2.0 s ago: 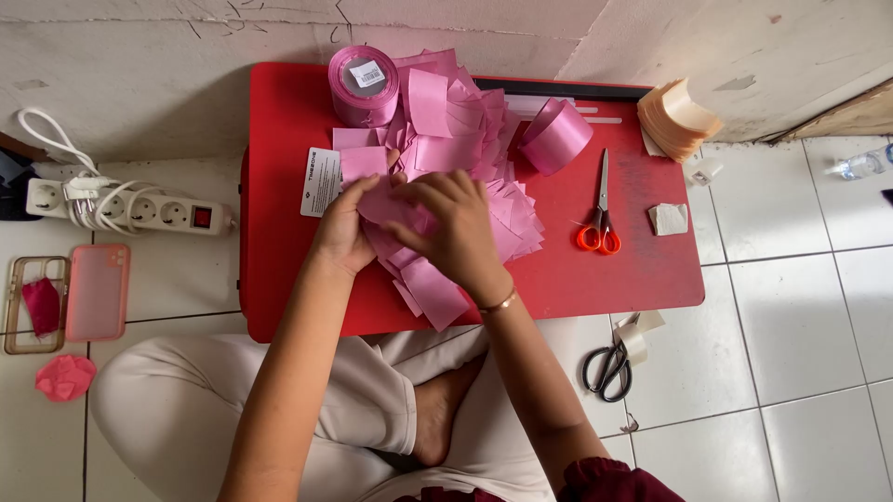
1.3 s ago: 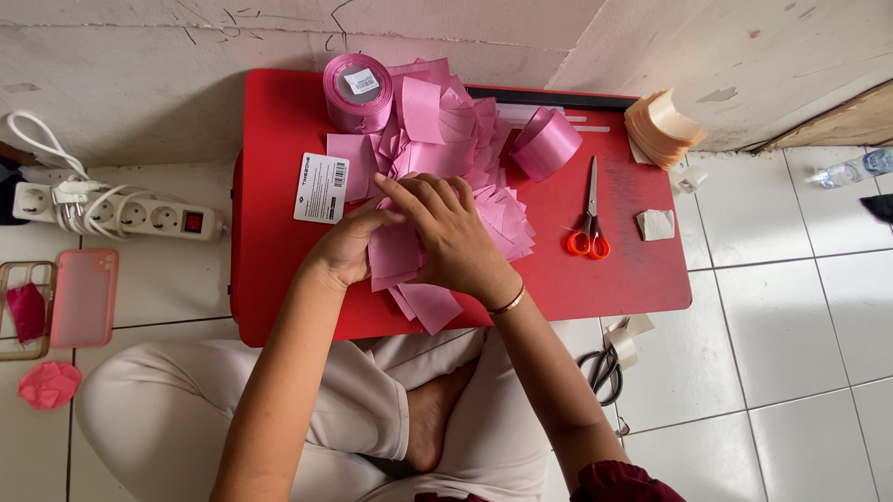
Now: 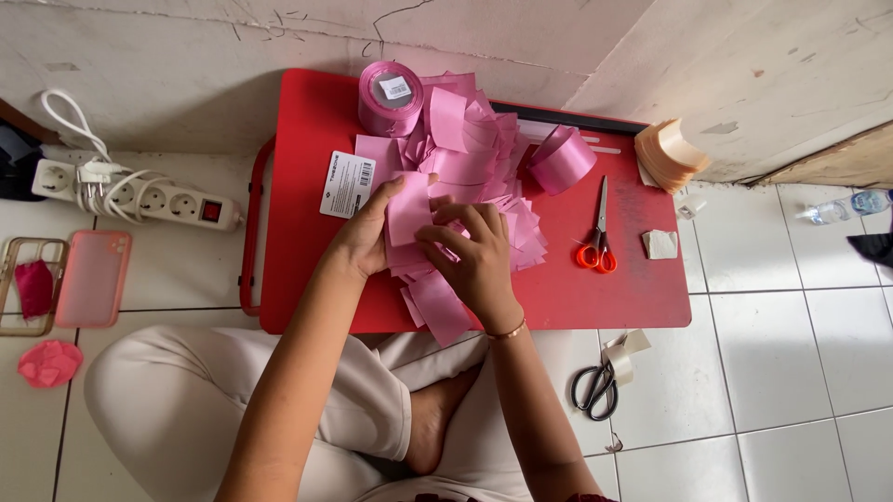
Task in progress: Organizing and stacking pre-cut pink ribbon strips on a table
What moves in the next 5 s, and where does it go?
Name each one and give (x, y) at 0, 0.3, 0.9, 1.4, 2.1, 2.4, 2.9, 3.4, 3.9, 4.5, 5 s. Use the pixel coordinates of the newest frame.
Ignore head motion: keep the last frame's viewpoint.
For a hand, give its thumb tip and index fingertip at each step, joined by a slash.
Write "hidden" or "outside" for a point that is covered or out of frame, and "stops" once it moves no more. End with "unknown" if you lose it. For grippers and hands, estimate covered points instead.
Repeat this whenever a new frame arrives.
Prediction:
stack of pink ribbon strips: (409, 220) (394, 207) (390, 206) (394, 209) (389, 202) (384, 203) (383, 209) (399, 249) (407, 250) (407, 231) (408, 220)
pink ribbon strip: (440, 308) (440, 308) (446, 293) (498, 236) (395, 210) hidden hidden hidden hidden hidden hidden
left hand: (402, 181)/(435, 174) (400, 188)/(412, 164) (385, 182)/(406, 156) (370, 167)/(411, 155) (383, 176)/(399, 148) (366, 171)/(385, 144) (375, 170)/(392, 151) (402, 181)/(428, 198) (408, 173)/(449, 216) (420, 197)/(440, 189) (413, 193)/(439, 171)
right hand: (413, 237)/(416, 234) (436, 309)/(448, 270) (454, 303)/(482, 275) (484, 246)/(498, 247) (405, 226)/(440, 223) (420, 233)/(439, 222) (438, 256)/(442, 239) (433, 234)/(434, 211) (445, 225)/(449, 211) (464, 246)/(473, 205) (495, 277)/(494, 269)

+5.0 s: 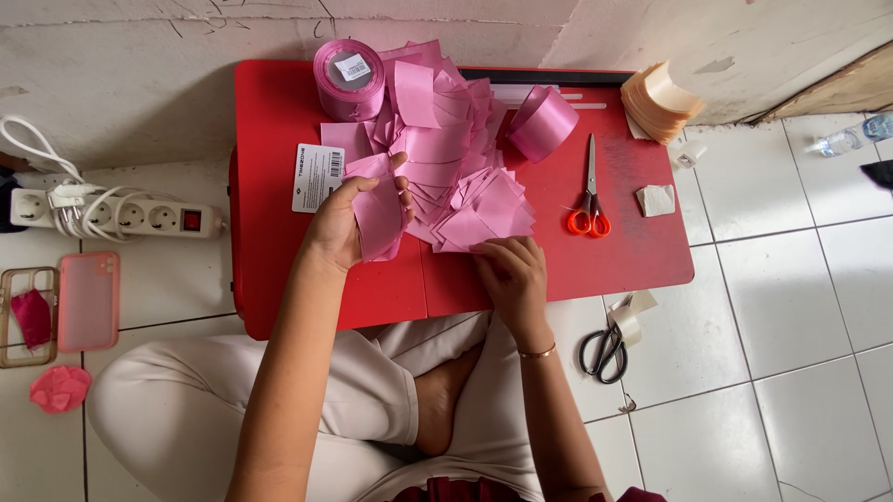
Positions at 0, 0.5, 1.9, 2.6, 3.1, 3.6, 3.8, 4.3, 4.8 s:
stack of pink ribbon strips: (377, 209) (421, 259) (405, 257) (384, 251) (403, 254) (390, 265) (391, 263) (408, 268) (408, 277)
left hand: (376, 181)/(403, 153) (419, 226)/(449, 209) (362, 212)/(420, 209) (323, 225)/(349, 199) (349, 228)/(405, 209) (291, 247)/(346, 199) (278, 251)/(339, 204) (365, 229)/(383, 218) (403, 252)/(414, 243)
right hand: (474, 257)/(471, 249) (520, 239)/(537, 240) (389, 280)/(403, 271) (395, 275)/(422, 236) (399, 269)/(413, 246) (405, 272)/(402, 255) (398, 278)/(405, 246) (415, 290)/(419, 252) (424, 291)/(432, 242)

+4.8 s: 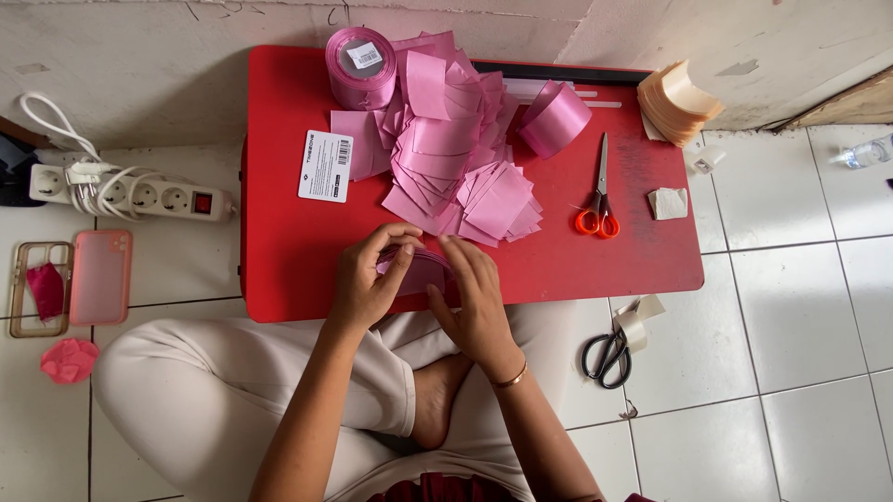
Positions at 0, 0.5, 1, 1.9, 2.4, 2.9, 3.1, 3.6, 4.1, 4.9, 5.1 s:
left hand: (412, 245)/(424, 237) (409, 246)/(421, 237) (424, 266)/(419, 238) (421, 267)/(428, 244) (431, 279)/(428, 255) (412, 280)/(430, 244) (371, 273)/(417, 227) (370, 270)/(388, 240) (378, 265)/(393, 252) (380, 272)/(394, 258) (387, 285)/(396, 251)
right hand: (431, 286)/(442, 237) (423, 292)/(457, 273) (450, 271)/(464, 276) (428, 277)/(466, 232) (435, 279)/(466, 219) (441, 276)/(446, 245) (445, 271)/(446, 261) (447, 273)/(450, 263) (440, 277)/(442, 260) (411, 274)/(443, 252) (416, 271)/(444, 253)

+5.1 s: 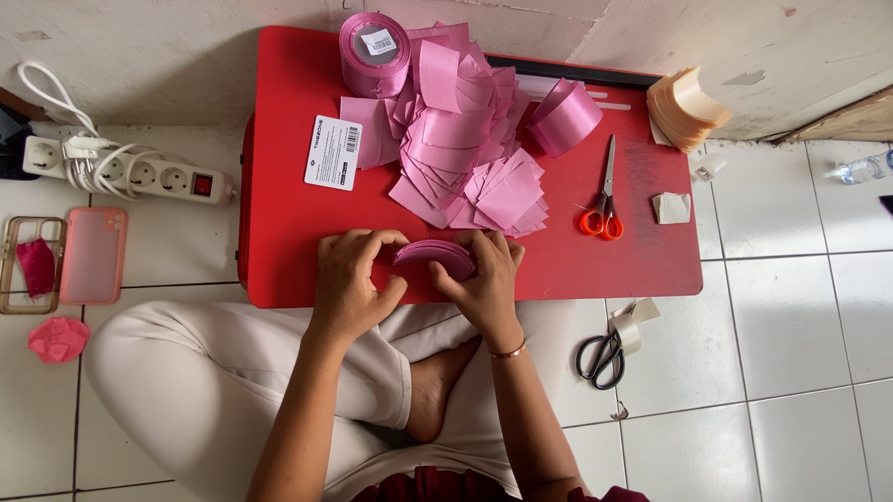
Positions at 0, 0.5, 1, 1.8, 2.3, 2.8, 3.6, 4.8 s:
stack of pink ribbon strips: (433, 255) (423, 249) (278, 85) (294, 46) (295, 41) (290, 44) (281, 41) (283, 48)
small bunch of pink ribbon strips: hidden hidden hidden hidden hidden hidden (524, 198) (529, 216)
left hand: (396, 276)/(407, 242) (402, 254)/(402, 241) (269, 64)/(246, 63) (257, 33)/outside (328, 70)/outside (313, 78)/outside (307, 50)/(251, 46) (407, 237)/(414, 216)
right hand: (426, 264)/(454, 247) (430, 265)/(452, 251) (448, 265)/(459, 252) (449, 264)/(458, 258) (451, 264)/(459, 265) (457, 265)/(464, 266) (452, 258)/(463, 265) (538, 218)/(538, 191)

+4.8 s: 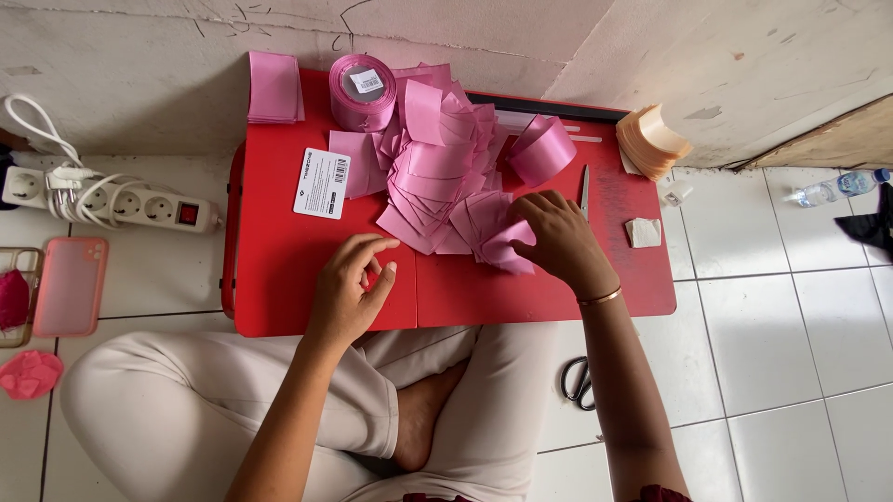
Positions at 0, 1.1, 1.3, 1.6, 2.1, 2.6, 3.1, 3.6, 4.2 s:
small bunch of pink ribbon strips: (508, 243) (496, 277) (488, 285) (459, 285) (413, 274) (411, 280) (410, 278) (418, 281) (403, 291)
left hand: (391, 265)/(398, 245) (471, 310)/(447, 283) (472, 305)/(445, 283) (439, 285)/(443, 273) (397, 285)/(392, 269) (392, 281)/(397, 272) (390, 282)/(385, 273) (386, 278)/(394, 270) (388, 289)/(397, 278)
right hand: (517, 244)/(515, 219) (501, 296)/(509, 245) (496, 298)/(510, 233) (445, 296)/(461, 282) (427, 288)/(433, 262) (421, 295)/(429, 261) (444, 356)/(472, 345) (449, 304)/(471, 296) (434, 301)/(451, 268)

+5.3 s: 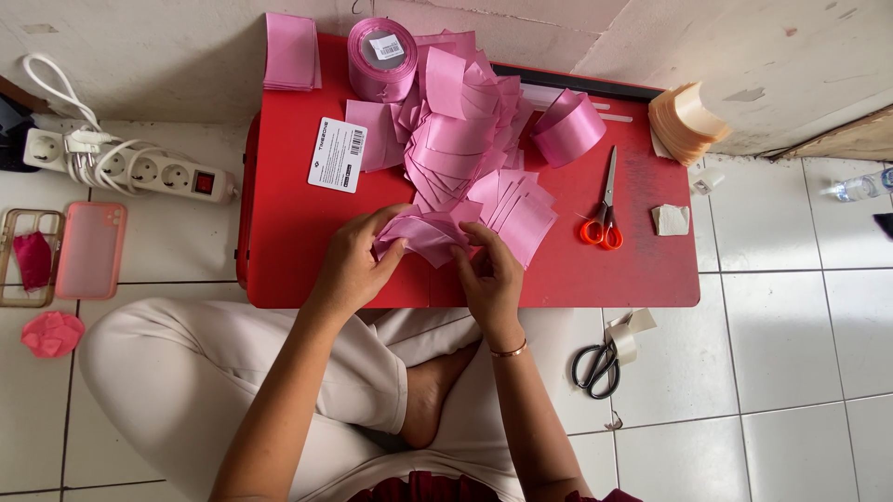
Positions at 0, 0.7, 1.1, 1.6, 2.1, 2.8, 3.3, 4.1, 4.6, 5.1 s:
small bunch of pink ribbon strips: (426, 236) (431, 245) (430, 247) (422, 255) (455, 245) (433, 234) (413, 254) (401, 255) (405, 260) (408, 267)
left hand: (403, 245)/(412, 213) (410, 251)/(422, 229) (423, 256)/(423, 232) (411, 251)/(423, 236) (342, 199)/(354, 202) (404, 231)/(420, 218) (417, 281)/(408, 216) (403, 258)/(407, 243) (400, 257)/(412, 251) (409, 277)/(408, 255)
right hand: (453, 248)/(463, 224) (448, 254)/(462, 223) (447, 253)/(458, 216) (436, 263)/(443, 242) (466, 245)/(468, 234) (456, 241)/(459, 235) (451, 253)/(443, 232) (422, 253)/(418, 230) (408, 267)/(478, 214) (402, 259)/(464, 204)

